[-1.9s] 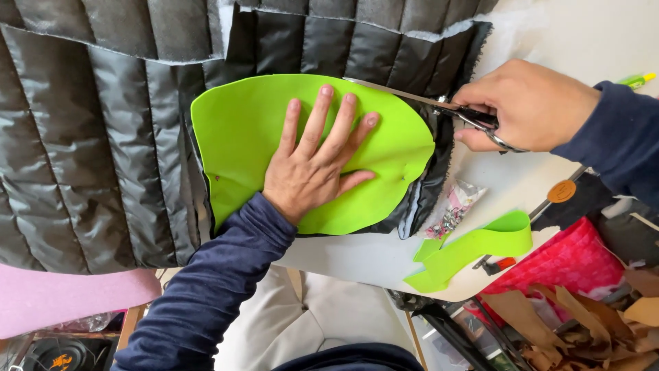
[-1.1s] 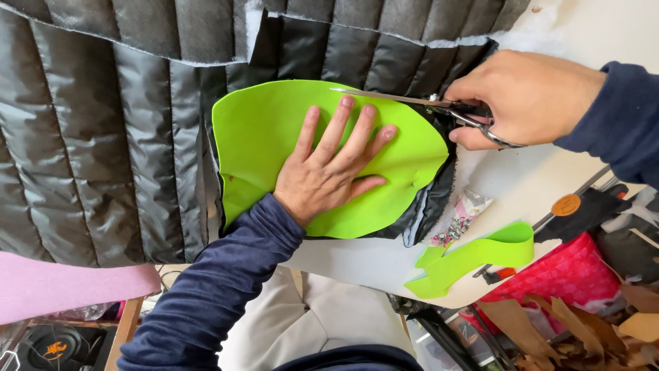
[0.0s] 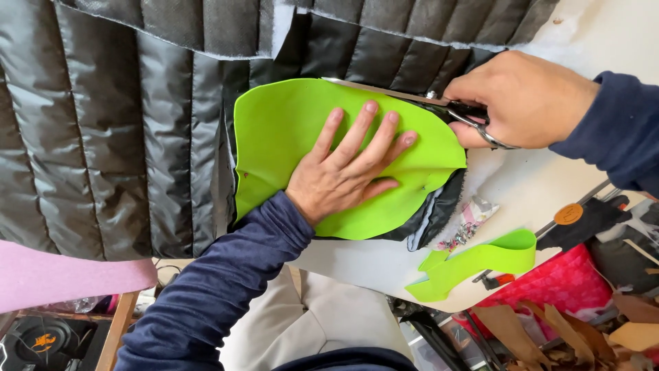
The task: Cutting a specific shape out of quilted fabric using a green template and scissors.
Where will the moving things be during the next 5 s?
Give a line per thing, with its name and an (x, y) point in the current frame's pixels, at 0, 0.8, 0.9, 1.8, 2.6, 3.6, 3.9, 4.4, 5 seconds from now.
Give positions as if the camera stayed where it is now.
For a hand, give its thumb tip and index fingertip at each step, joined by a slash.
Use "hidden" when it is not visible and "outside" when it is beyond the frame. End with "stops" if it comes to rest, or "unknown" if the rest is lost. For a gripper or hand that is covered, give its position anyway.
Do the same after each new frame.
large metal tailor's scissors: (437, 103) (443, 101) (434, 94) (405, 84) (390, 73) (341, 56) (329, 54) (334, 43) (468, 40)
left hand: (404, 184)/(415, 137) (352, 177)/(328, 120) (350, 179)/(328, 120) (351, 177)/(332, 119) (347, 176)/(334, 123) (345, 175)/(339, 126) (344, 175)/(340, 126) (346, 174)/(341, 126) (351, 180)/(341, 129)
right hand: (453, 131)/(452, 109) (457, 132)/(445, 100) (449, 126)/(437, 101) (428, 116)/(413, 87) (417, 99)/(401, 76) (381, 66)/(384, 42) (374, 53)/(380, 22) (384, 30)/outside (523, 67)/(512, 19)

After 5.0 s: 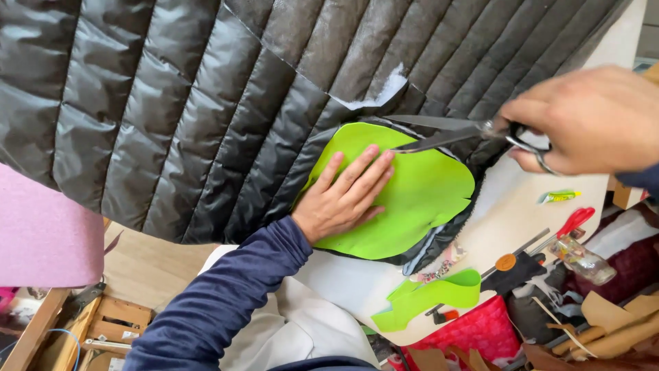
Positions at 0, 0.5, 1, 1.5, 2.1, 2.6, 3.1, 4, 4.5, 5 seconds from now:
large metal tailor's scissors: (484, 130) (408, 289) (319, 265) (280, 178) (280, 150) (270, 152) (289, 210) (316, 292) (425, 229) (447, 151)
large dark quilted fabric sheet: (247, 77) (247, 77) (199, 5) outside outside outside outside outside (252, 34) (252, 34)
left hand: (388, 206)/(392, 167) (287, 255)/(280, 215) (185, 209)/(191, 190) (132, 210)/(153, 185) (108, 204)/(111, 173) (102, 208)/(102, 172) (78, 213)/(88, 205) (273, 236)/(277, 225) (330, 161)/(314, 128) (335, 144)/(312, 123)
right hand: (516, 155)/(512, 125) (394, 317)/(388, 301) (305, 299)/(303, 287) (250, 201)/(242, 205) (255, 157)/(256, 144) (258, 136)/(255, 124) (225, 124)/(221, 124) (295, 325)/(297, 310) (420, 256)/(425, 225) (457, 186)/(451, 158)

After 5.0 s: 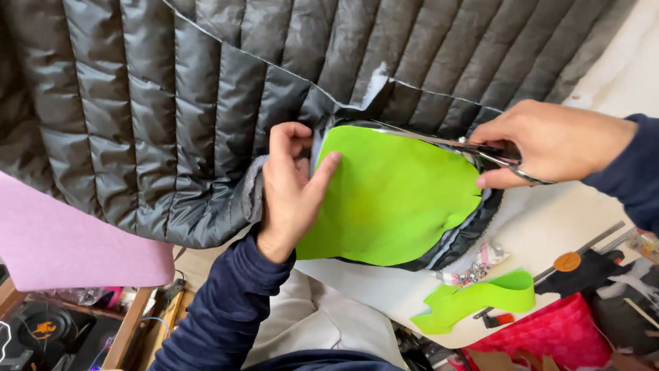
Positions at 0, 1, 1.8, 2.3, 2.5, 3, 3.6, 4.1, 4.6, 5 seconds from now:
large metal tailor's scissors: (463, 146) (410, 115) (379, 139) (403, 130) (456, 133) (481, 300) (484, 349) outside hidden hidden
green template with quilted piece pinned to it: (389, 196) (393, 199) (401, 212) (399, 213) (400, 211) (399, 222) outside outside outside hidden
left hand: (333, 155)/(306, 138) (324, 165)/(293, 188) (333, 195)/(295, 204) (331, 197)/(294, 209) (333, 200)/(298, 207) (343, 241)/(311, 233) outside unknown
right hand: (477, 185)/(470, 154) (443, 141)/(431, 112) (417, 154)/(422, 117) (444, 132)/(446, 107) (492, 147)/(473, 126) (470, 326)/(467, 310) (459, 370)/(464, 356) outside unknown

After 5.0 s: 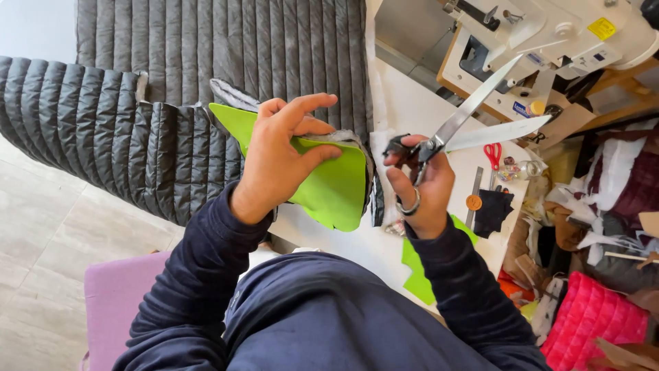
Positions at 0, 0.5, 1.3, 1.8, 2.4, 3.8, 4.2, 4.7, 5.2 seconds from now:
large metal tailor's scissors: (432, 145) (420, 181) (447, 183) (436, 160) (433, 151) (446, 138) (420, 165) (379, 264) (394, 318)
green template with quilted piece pinned to it: (309, 170) (339, 172) (332, 178) (345, 181) (349, 182) (335, 164) (316, 162) (310, 200) (312, 191)
left hand: (340, 151)/(334, 97) (364, 184)/(351, 90) (363, 185)/(322, 87) (373, 174)/(340, 86) (376, 173)/(365, 99) (296, 116)/(289, 115) (306, 102)/(288, 105) (354, 174)/(355, 166) (321, 249)/(316, 246)
right hand: (384, 170)/(401, 141) (417, 196)/(426, 179) (440, 196)/(455, 189) (398, 192)/(412, 156) (392, 180)/(409, 151) (409, 153)/(423, 143) (390, 178)/(399, 171) (360, 265)/(365, 269) (375, 324)/(392, 320)

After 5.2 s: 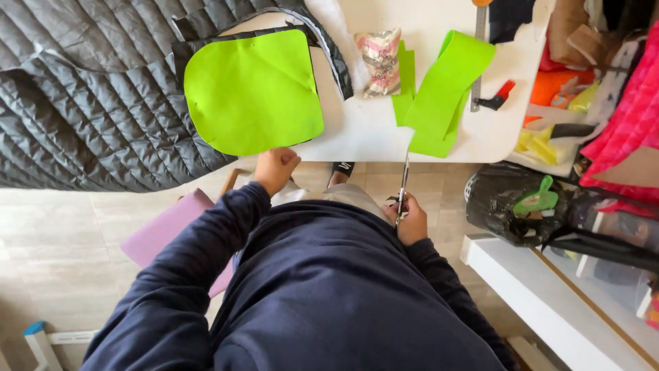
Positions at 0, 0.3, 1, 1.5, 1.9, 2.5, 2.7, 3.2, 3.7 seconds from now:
large metal tailor's scissors: (403, 193) (422, 187) (393, 182) (350, 137) (356, 130) (359, 129) (360, 129) (367, 133) (370, 132)
green template with quilted piece pinned to it: (253, 91) (251, 97) (266, 119) (268, 128) (276, 127) (281, 124) (283, 125) stops
left hand: (297, 154)/(292, 152) (280, 144)/(270, 151) (279, 143)/(266, 149) (282, 154)/(269, 157) (305, 172)/(297, 184) (325, 150)/(323, 147) (327, 150)/(327, 149) (336, 148)/(331, 146) (326, 153)/(346, 135)
right hand: (382, 207)/(402, 194) (409, 202)/(417, 188) (374, 209)/(380, 194) (326, 159)/(340, 148) (336, 154)/(345, 142) (341, 151)/(349, 140) (342, 150)/(350, 140) (340, 148)/(354, 140) (348, 149)/(358, 140)

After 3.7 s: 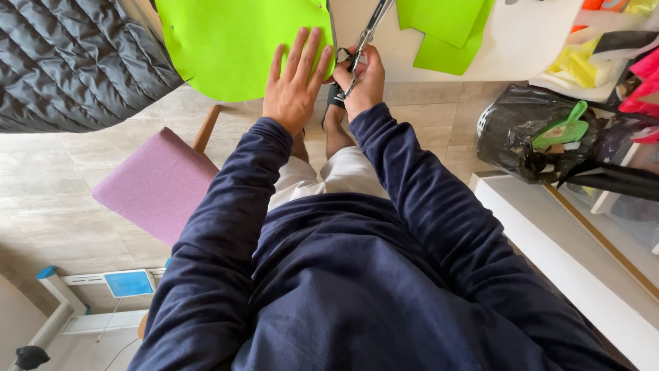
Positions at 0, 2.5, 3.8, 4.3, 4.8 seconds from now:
large metal tailor's scissors: (364, 39) (390, 93) (327, 106) (344, 83) (366, 90)
green template with quilted piece pinned to it: (245, 34) (256, 38) (278, 55) (289, 68) (295, 67)
left hand: (305, 73)/(330, 44) outside (335, 41)/(337, 29) (329, 22)/(324, 7) (322, 16)/outside
right hand: (335, 67)/(348, 52) (357, 124)/(371, 113) (304, 126)/(322, 113) (313, 112)/(345, 95) (329, 129)/(370, 91)

